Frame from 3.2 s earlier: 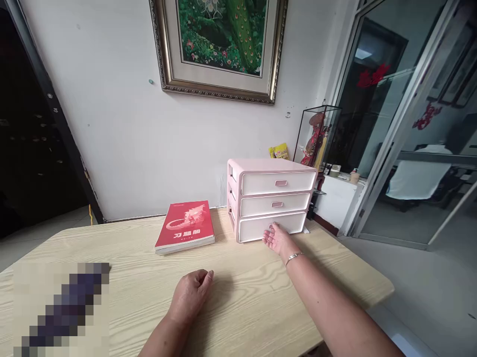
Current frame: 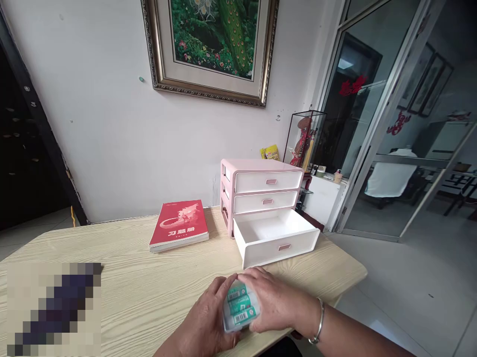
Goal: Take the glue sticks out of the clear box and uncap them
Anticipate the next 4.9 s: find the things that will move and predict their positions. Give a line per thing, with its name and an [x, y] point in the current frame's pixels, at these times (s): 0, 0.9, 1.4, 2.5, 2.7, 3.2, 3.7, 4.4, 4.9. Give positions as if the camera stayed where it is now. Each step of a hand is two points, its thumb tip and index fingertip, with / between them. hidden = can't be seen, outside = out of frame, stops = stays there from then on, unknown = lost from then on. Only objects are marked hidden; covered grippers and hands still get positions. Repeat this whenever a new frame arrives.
white drawer with pink handle: [278, 241] [264, 223] stops
clear plastic box: [241, 304] [244, 299] [245, 296] [235, 279] [235, 277] [237, 275] [236, 269] stops
left hand: [236, 340]/[240, 275] [234, 343]/[235, 276] [236, 339]/[237, 276] [230, 303]/[233, 285] [234, 305]/[239, 283] [235, 297]/[238, 277] [234, 294]/[236, 274] [228, 289]/[229, 280] [231, 285]/[233, 269]
right hand: [255, 332]/[235, 283] [256, 231]/[257, 226] [257, 240]/[254, 236] [252, 297]/[244, 282] [250, 298]/[240, 282] [248, 289]/[241, 275] [250, 284]/[242, 272] [251, 284]/[241, 272] [249, 276]/[245, 274]

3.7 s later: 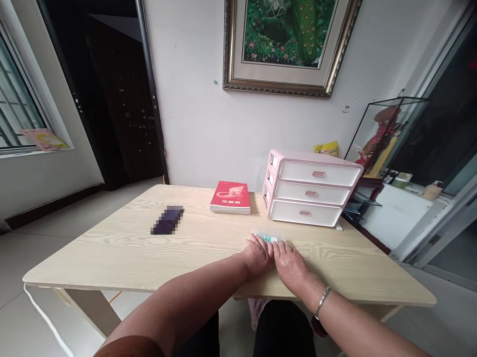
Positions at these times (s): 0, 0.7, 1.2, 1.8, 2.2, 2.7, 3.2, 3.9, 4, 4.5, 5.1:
clear plastic box: [269, 240] [271, 240] [271, 238] [272, 243] [277, 246] [273, 246] [271, 244] [269, 246] stops
left hand: [265, 254]/[269, 242] [261, 250]/[263, 245] [263, 248]/[266, 239] [254, 246]/[259, 241] [261, 233]/[260, 233] [259, 224]/[257, 214] [259, 218]/[257, 211] [256, 230]/[258, 228] [255, 231]/[258, 229] stops
right hand: [280, 254]/[274, 243] [281, 255]/[273, 243] [280, 247]/[276, 245] [280, 246]/[275, 242] [283, 235]/[280, 234] [286, 248]/[279, 243] [280, 251]/[277, 245] [274, 252]/[279, 248] [276, 251]/[277, 248] [275, 255]/[275, 241] [278, 256]/[272, 244]

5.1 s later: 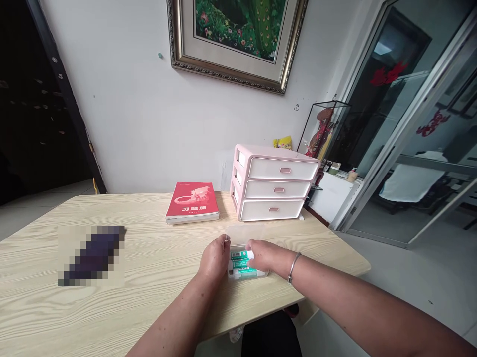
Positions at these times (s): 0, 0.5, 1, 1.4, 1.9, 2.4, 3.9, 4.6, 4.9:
clear plastic box: [245, 261] [245, 262] [245, 264] [243, 266] [241, 262] [244, 259] [252, 264] [257, 260] [285, 245]
green and white glue stick: [241, 255] [241, 255] [239, 257] [243, 251] [199, 258] [191, 234] [186, 239] [187, 237] [190, 236]
green and white glue stick: [241, 264] [240, 263] [237, 262] [243, 257] [203, 267] [193, 239] stops
green and white glue stick: [247, 272] [247, 272] [247, 272] [247, 272] [247, 272] [241, 272] [197, 251] stops
white glue stick cap: [250, 254] hidden hidden hidden [205, 251] [194, 231] stops
white glue stick cap: hidden hidden hidden hidden [212, 259] [199, 235] stops
left hand: [228, 241]/[231, 241] [227, 238]/[230, 245] [227, 238]/[230, 244] [223, 244]/[220, 228] [199, 279]/[203, 258] [195, 247]/[190, 236] [189, 260]/[196, 251] [188, 254]/[182, 239] [188, 256]/[185, 241]
right hand: [254, 265]/[246, 251] [247, 273]/[251, 265] [241, 274]/[245, 268] [254, 265]/[252, 260] [234, 277]/[229, 250] [241, 276]/[237, 269] [226, 260]/[219, 247] [269, 237]/[261, 233] [300, 232]/[289, 227]

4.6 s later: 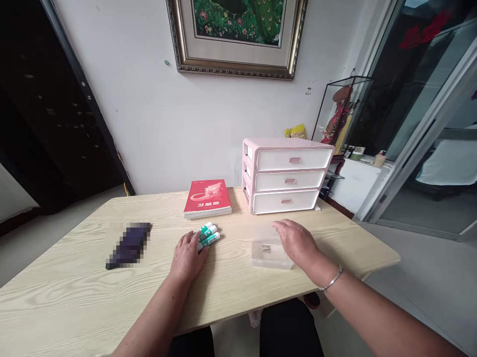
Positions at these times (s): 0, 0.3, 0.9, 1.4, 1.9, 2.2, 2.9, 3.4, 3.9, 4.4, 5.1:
clear plastic box: [271, 251] [300, 237] [295, 234] [299, 234] stops
green and white glue stick: [203, 230] [205, 229] [205, 228] [210, 225] [209, 222] [205, 222] [202, 215] [201, 211] [208, 222] stops
white glue stick cap: [209, 225] [211, 224] [211, 223] [217, 221] [217, 221] [213, 221] [206, 232] [212, 223] [223, 224] [226, 222] [230, 220]
left hand: [205, 245]/[200, 232] [205, 247]/[202, 234] [204, 249]/[205, 233] [209, 247]/[208, 235] [211, 228]/[210, 228] [207, 229]/[207, 228] [208, 218]/[210, 215] [200, 214]/[204, 212] [218, 231]/[217, 226] [223, 234]/[216, 245] [206, 226]/[208, 219]
right hand: [280, 228]/[272, 225] [314, 222]/[303, 218] [295, 234]/[285, 221] [225, 222]/[220, 217] [225, 221]/[222, 219] [225, 223]/[221, 220] [211, 223]/[206, 219] [218, 217]/[212, 220] [222, 214]/[224, 221] [222, 225]/[215, 228] [230, 218]/[230, 218]

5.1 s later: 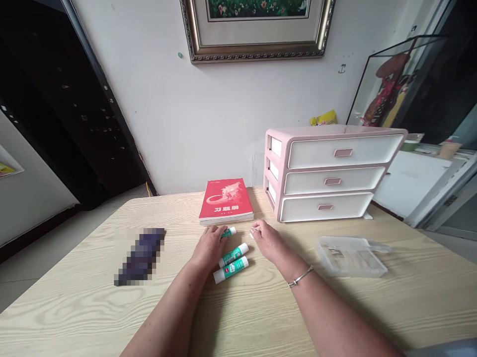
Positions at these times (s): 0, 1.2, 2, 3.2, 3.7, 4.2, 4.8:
green and white glue stick: [233, 255] [235, 244] [239, 252] [225, 237] stops
green and white glue stick: [231, 269] [231, 269] [231, 269] [229, 255] [224, 236] [239, 253] [230, 270]
white glue stick cap: [253, 231] hidden hidden hidden [269, 235] stops
white glue stick cap: [244, 248] [245, 241] hidden [254, 232] hidden hidden [262, 240]
white glue stick cap: [245, 262] [245, 262] [245, 262] [237, 250] [237, 246] [254, 237] [276, 226]
left hand: [224, 237]/[226, 228] [236, 249]/[236, 245] [240, 248]/[236, 266] [235, 261]/[227, 256] [226, 236]/[226, 236] [245, 257]/[246, 250] [237, 252]/[247, 272]
right hand: [253, 229]/[253, 227] [248, 228]/[248, 242] [251, 233]/[245, 235] [252, 231]/[247, 231] [248, 226]/[240, 238] [245, 235]/[241, 241] [276, 221]/[269, 226]

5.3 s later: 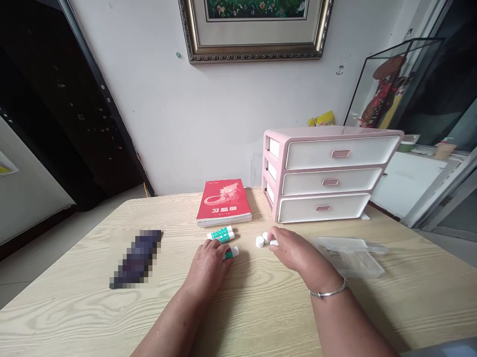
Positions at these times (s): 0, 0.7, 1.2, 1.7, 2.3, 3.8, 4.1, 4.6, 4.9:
green and white glue stick: [228, 254] [222, 246] [217, 247] stops
left hand: [229, 258]/[231, 254] [224, 242]/[224, 239] [189, 221]/[203, 263] [139, 201]/[165, 266] [148, 208]/[168, 260] [155, 216]/[171, 271] [146, 227]/[165, 292] [156, 217]/[170, 275] [152, 217]/[169, 275]
right hand: [274, 246]/[270, 241] [264, 235]/[266, 237] [246, 213]/[244, 250] [265, 187]/[247, 231] [267, 196]/[259, 242] [274, 200]/[266, 251] [268, 206]/[263, 265] [272, 200]/[265, 254] [277, 201]/[269, 254]

